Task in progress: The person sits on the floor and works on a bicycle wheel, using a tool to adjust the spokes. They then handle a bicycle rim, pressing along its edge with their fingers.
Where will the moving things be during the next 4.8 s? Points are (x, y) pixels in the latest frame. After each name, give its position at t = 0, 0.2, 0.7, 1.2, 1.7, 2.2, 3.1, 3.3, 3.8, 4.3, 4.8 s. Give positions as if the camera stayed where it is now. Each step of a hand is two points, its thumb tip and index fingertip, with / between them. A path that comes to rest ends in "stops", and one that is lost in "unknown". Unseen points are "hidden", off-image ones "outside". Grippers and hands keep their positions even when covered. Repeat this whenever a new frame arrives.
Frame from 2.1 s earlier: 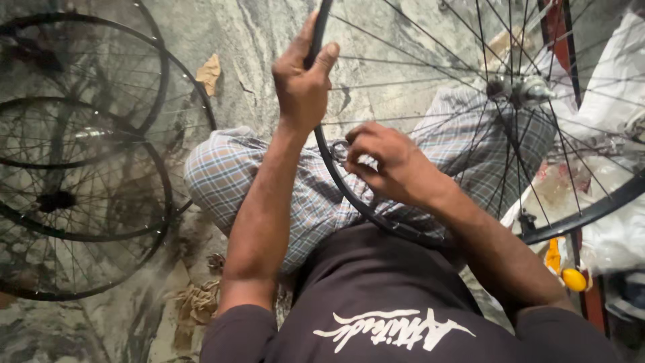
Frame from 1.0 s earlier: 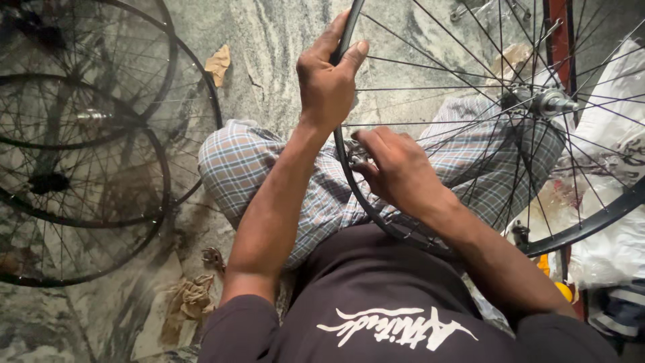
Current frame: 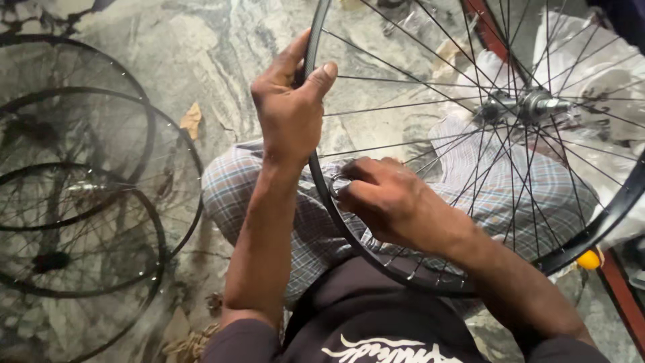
black spoked bicycle wheel: (509, 107) (515, 108) (499, 140) (389, 156) (355, 148) (346, 116) (346, 128) (347, 126) (342, 129) (356, 127) (353, 131)
small round metal spoke wrench: (341, 188) (346, 186) (351, 210) (352, 188) (352, 168) (353, 151) hidden hidden hidden hidden hidden
left hand: (334, 58)/(316, 20) (334, 62)/(314, 21) (330, 78)/(324, 96) (387, 61)/(372, 66) (378, 111)/(331, 43) (365, 175)/(329, 114) (363, 176)/(327, 122) (371, 177)/(332, 119) (370, 175)/(328, 119) (380, 187)/(341, 132) (375, 185)/(339, 128)
right hand: (339, 203)/(351, 196) (347, 207)/(352, 198) (356, 243)/(359, 232) (355, 248)/(360, 233) (348, 181)/(349, 167) (348, 164)/(349, 138) (337, 165)/(338, 159) (333, 139)/(339, 124) (343, 157)/(339, 128) (353, 160)/(362, 156) (371, 183)/(346, 139)

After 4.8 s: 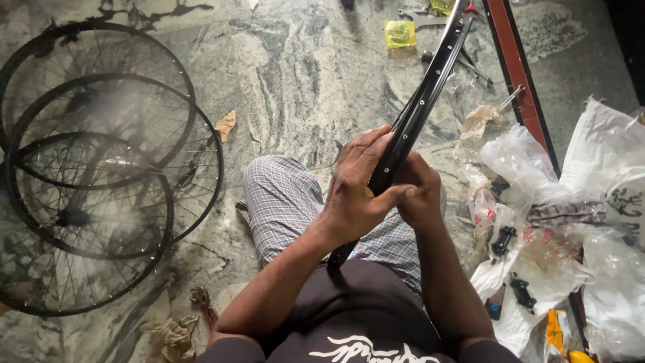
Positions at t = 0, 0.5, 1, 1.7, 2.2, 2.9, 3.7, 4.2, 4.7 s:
black spoked bicycle wheel: (403, 137) (400, 137) (398, 136) (398, 132) (399, 135) (405, 132) (397, 131) (398, 127) (394, 123)
small round metal spoke wrench: hidden hidden hidden (414, 167) hidden hidden hidden hidden (402, 151)
left hand: (411, 189)/(392, 132) (411, 193)/(390, 136) (405, 188)/(388, 133) (396, 205)/(379, 159) (408, 186)/(387, 131) (415, 194)/(390, 135) (406, 192)/(382, 138) (403, 192)/(385, 139) (394, 200)/(374, 153)
right hand: (407, 188)/(390, 151) (384, 164)/(388, 168) (401, 184)/(384, 152) (408, 174)/(417, 171) (397, 164)/(387, 149) (377, 177)/(377, 168) (402, 194)/(396, 172) (377, 167)/(384, 150) (401, 165)/(409, 159)

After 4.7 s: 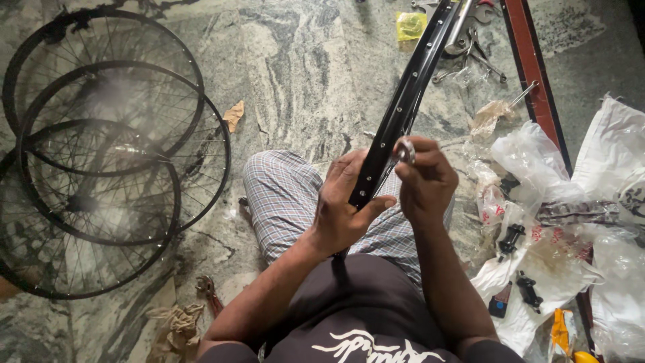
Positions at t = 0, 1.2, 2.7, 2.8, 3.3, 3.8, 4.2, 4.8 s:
black spoked bicycle wheel: (395, 123) (401, 135) (395, 124) (393, 124) (395, 133) (399, 138) (400, 137) (397, 128)
small round metal spoke wrench: (404, 152) hidden (389, 165) hidden hidden hidden hidden (391, 161)
left hand: (394, 201)/(374, 153) (405, 191)/(385, 133) (387, 209)/(366, 159) (388, 193)/(362, 139) (406, 195)/(386, 137) (406, 198)/(385, 139) (406, 198)/(381, 140) (394, 207)/(370, 159)
right hand: (403, 166)/(410, 160) (390, 174)/(396, 167) (385, 168)/(386, 156) (385, 163)/(381, 148) (391, 184)/(385, 148) (391, 188)/(397, 181) (384, 159)/(392, 146) (381, 164)/(385, 155)

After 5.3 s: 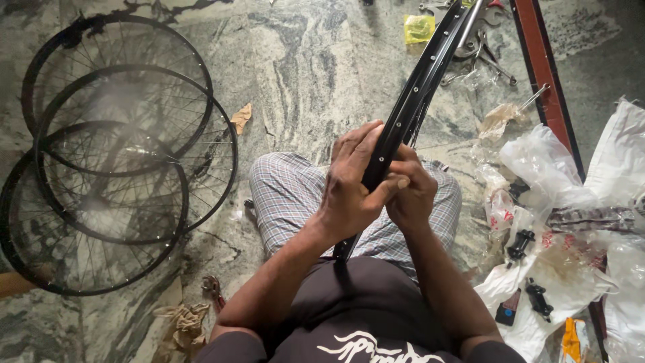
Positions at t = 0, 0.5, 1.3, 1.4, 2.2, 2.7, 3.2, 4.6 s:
left hand: (401, 179)/(381, 125) (408, 192)/(385, 134) (402, 188)/(381, 138) (402, 189)/(378, 137) (396, 183)/(374, 131) (396, 198)/(385, 160) (409, 177)/(389, 123) (395, 185)/(385, 138)
right hand: (388, 172)/(387, 164) (401, 187)/(394, 163) (386, 192)/(385, 173) (393, 186)/(397, 163) (375, 163)/(381, 152) (398, 170)/(404, 161) (395, 166)/(392, 153) (388, 188)/(385, 156)

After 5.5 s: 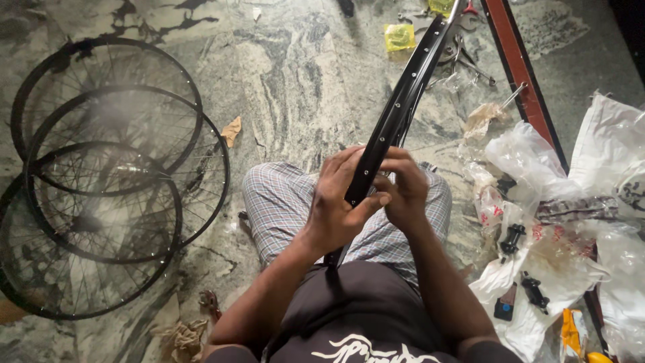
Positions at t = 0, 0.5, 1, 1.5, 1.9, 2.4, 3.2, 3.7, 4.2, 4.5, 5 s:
left hand: (386, 198)/(372, 151) (391, 191)/(372, 137) (393, 194)/(375, 142) (388, 190)/(368, 137) (384, 191)/(366, 143) (384, 209)/(361, 162) (388, 186)/(364, 136) (388, 191)/(366, 142) (381, 189)/(358, 143) stops
right hand: (374, 181)/(378, 170) (377, 174)/(367, 156) (368, 180)/(371, 176) (374, 192)/(363, 166) (369, 183)/(374, 181) (376, 171)/(380, 161) (353, 172)/(365, 165) (370, 186)/(373, 173) (355, 178)/(355, 167) (368, 178)/(363, 166) (370, 193)/(364, 169)

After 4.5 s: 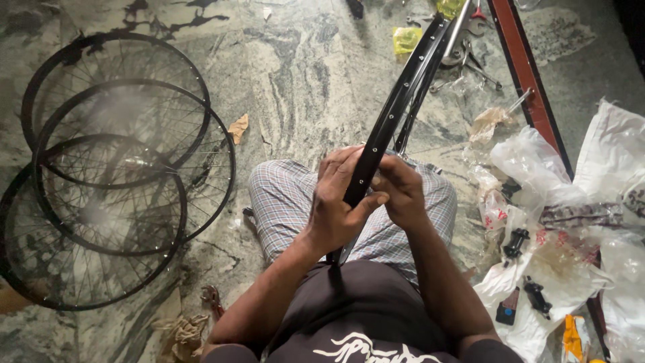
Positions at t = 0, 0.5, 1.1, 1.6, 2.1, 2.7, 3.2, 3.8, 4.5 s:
left hand: (386, 197)/(366, 151) (380, 194)/(363, 148) (389, 186)/(376, 146) (392, 189)/(374, 137) (395, 194)/(376, 141) (391, 193)/(369, 140) (386, 190)/(373, 144) (380, 207)/(354, 159) (395, 191)/(372, 141)
right hand: (372, 180)/(367, 167) (374, 194)/(368, 170) (386, 169)/(389, 161) (384, 161)/(371, 151) (385, 190)/(383, 175) (362, 192)/(355, 179) (369, 186)/(374, 179) (379, 169)/(374, 156) (367, 168)/(379, 160)

